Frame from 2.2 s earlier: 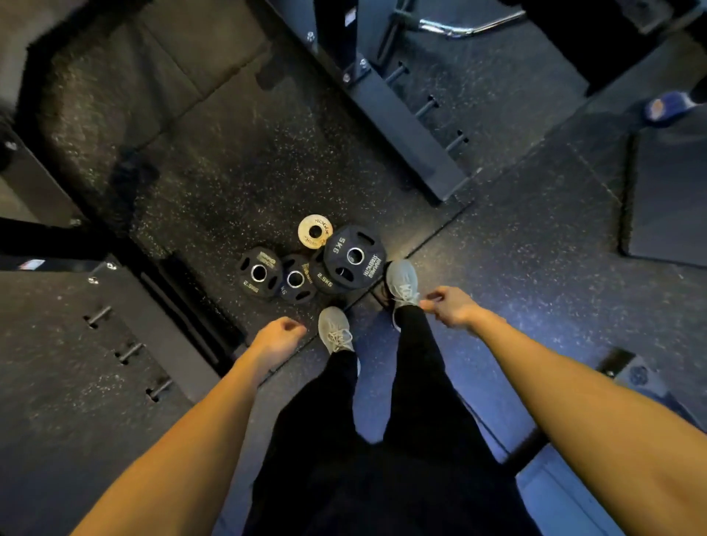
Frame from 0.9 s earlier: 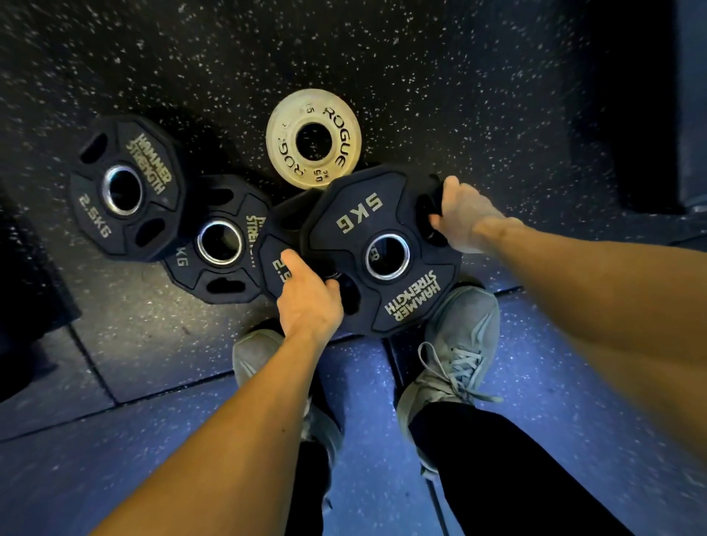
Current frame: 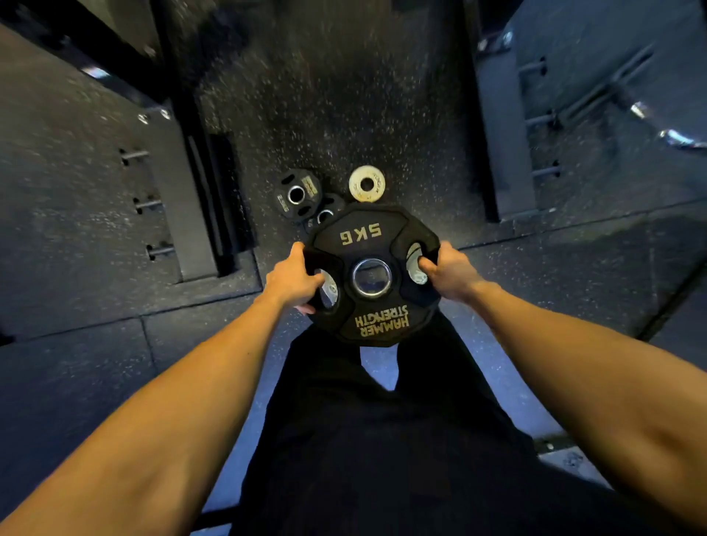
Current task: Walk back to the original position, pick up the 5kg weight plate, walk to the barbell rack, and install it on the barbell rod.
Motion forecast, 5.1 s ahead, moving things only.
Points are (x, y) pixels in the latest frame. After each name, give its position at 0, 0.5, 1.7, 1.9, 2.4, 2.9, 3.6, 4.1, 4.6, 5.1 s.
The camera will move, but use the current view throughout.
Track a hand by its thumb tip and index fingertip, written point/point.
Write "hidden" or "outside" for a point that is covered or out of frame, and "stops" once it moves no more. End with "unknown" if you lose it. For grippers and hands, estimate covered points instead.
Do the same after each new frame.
black 5kg Hammer Strength weight plate: (372, 277) (331, 324) outside outside outside outside outside outside outside outside
left hand: (318, 279)/(309, 263) (260, 337)/(246, 322) outside outside outside outside outside outside outside outside
right hand: (419, 261)/(432, 257) (389, 291)/(409, 277) (16, 534)/(40, 488) outside outside outside outside outside outside outside

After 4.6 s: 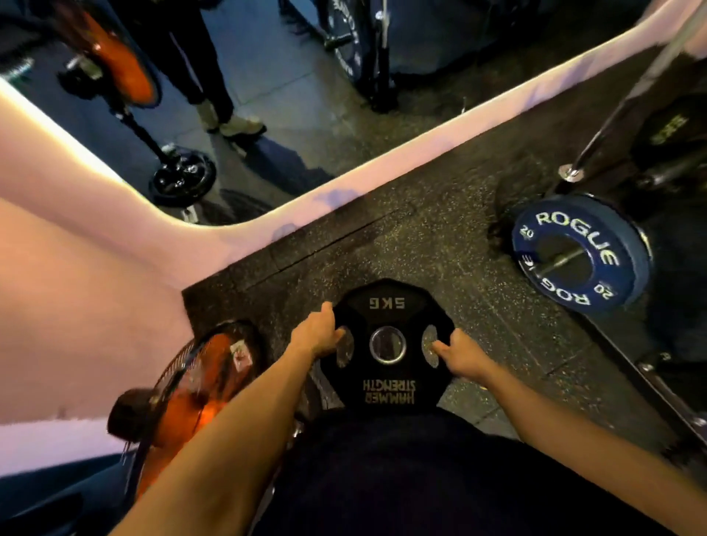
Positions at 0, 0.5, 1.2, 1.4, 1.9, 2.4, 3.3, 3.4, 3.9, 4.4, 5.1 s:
black 5kg Hammer Strength weight plate: (388, 345) (441, 287) (641, 161) (673, 152) (628, 199) (578, 221) (625, 191) (632, 189) (666, 172) (667, 171) (697, 153)
left hand: (344, 323)/(329, 307) (413, 257)/(412, 237) (612, 122)/(624, 93) (645, 110)/(653, 87) (629, 142)/(633, 121) (592, 167)/(601, 145) (628, 144)/(640, 119) (633, 141)/(644, 119) (663, 127)/(678, 100) (656, 137)/(678, 103) (558, 224)/(555, 215)
right hand: (434, 338)/(442, 341) (482, 322)/(494, 335) outside outside outside (658, 237)/(652, 251) (703, 208)/outside outside outside outside (598, 264)/(604, 275)

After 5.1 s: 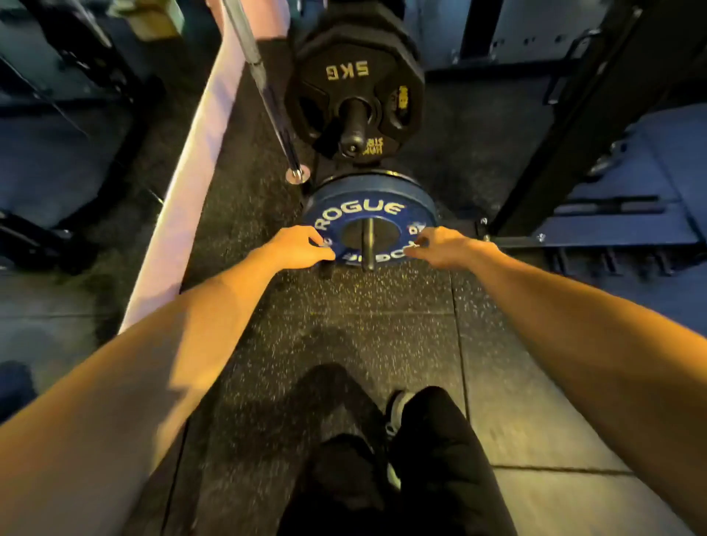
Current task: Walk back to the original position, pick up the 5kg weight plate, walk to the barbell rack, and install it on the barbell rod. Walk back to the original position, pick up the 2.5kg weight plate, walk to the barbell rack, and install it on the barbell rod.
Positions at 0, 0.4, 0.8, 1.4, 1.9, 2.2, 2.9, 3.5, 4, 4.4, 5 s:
left hand: (336, 255)/(323, 246) (351, 429)/(340, 423) (370, 489)/(355, 477) outside outside outside outside outside outside outside outside
right hand: (403, 250)/(416, 250) (454, 427)/(456, 430) (491, 515)/(494, 516) outside outside outside outside outside outside outside outside

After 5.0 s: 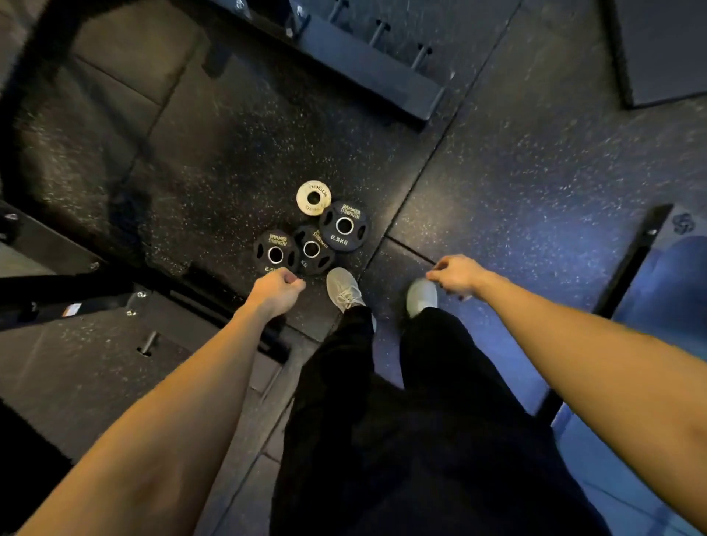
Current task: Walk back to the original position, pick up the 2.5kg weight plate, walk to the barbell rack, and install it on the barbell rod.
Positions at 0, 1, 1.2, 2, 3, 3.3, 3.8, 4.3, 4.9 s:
black 2.5kg Hammer Strength weight plate: (345, 225) (345, 227) (349, 231) (346, 230) (336, 531) outside outside outside outside
left hand: (305, 279)/(298, 284) (326, 223)/(320, 220) (329, 232)/(322, 230) (308, 251)/(293, 245) outside outside outside outside outside
right hand: (425, 273)/(430, 278) (363, 233)/(371, 232) (369, 231)/(376, 227) (387, 210)/(396, 199) (314, 496)/(305, 473) outside outside outside outside

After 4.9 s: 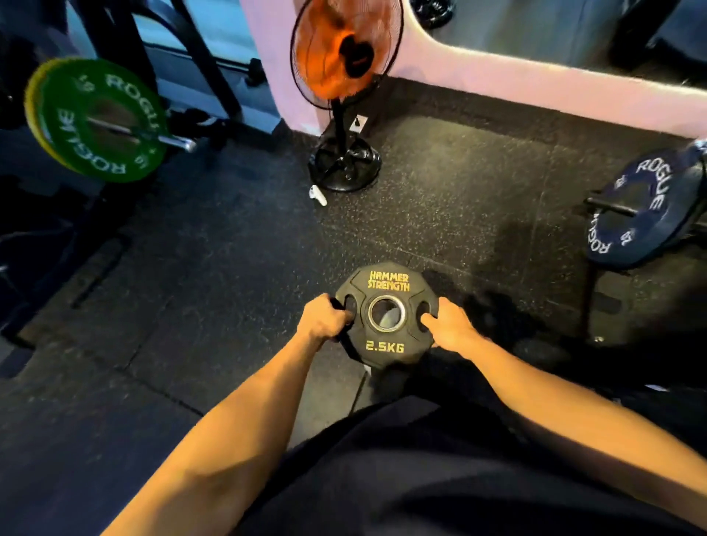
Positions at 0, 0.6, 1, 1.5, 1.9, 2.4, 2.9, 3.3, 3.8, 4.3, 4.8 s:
black 2.5kg Hammer Strength weight plate: (387, 314) (402, 137) (412, 65) (471, 26) (517, 36) outside outside outside outside outside outside
left hand: (351, 307)/(343, 315) (374, 131)/(368, 131) (389, 54)/(383, 53) (453, 10)/(450, 6) (508, 13)/(509, 11) outside outside outside outside outside outside
right hand: (423, 307)/(430, 307) (431, 129)/(437, 134) (438, 62)/(446, 70) (490, 33)/(497, 43) (525, 48)/(530, 65) (612, 2)/(613, 17) outside outside outside outside outside

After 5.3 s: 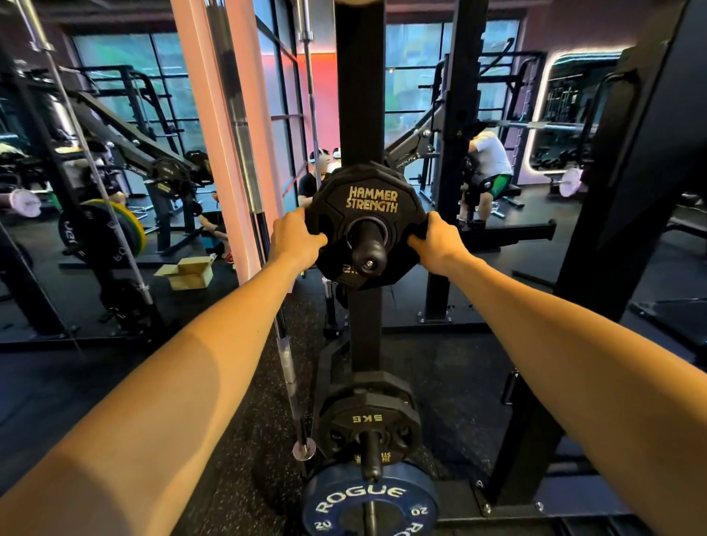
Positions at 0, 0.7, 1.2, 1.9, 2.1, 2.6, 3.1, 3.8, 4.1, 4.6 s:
left hand: (321, 236)/(315, 222) (346, 333)/(325, 308) outside outside outside outside outside outside outside outside
right hand: (409, 238)/(419, 228) (425, 324)/(438, 308) outside outside outside outside outside outside outside outside

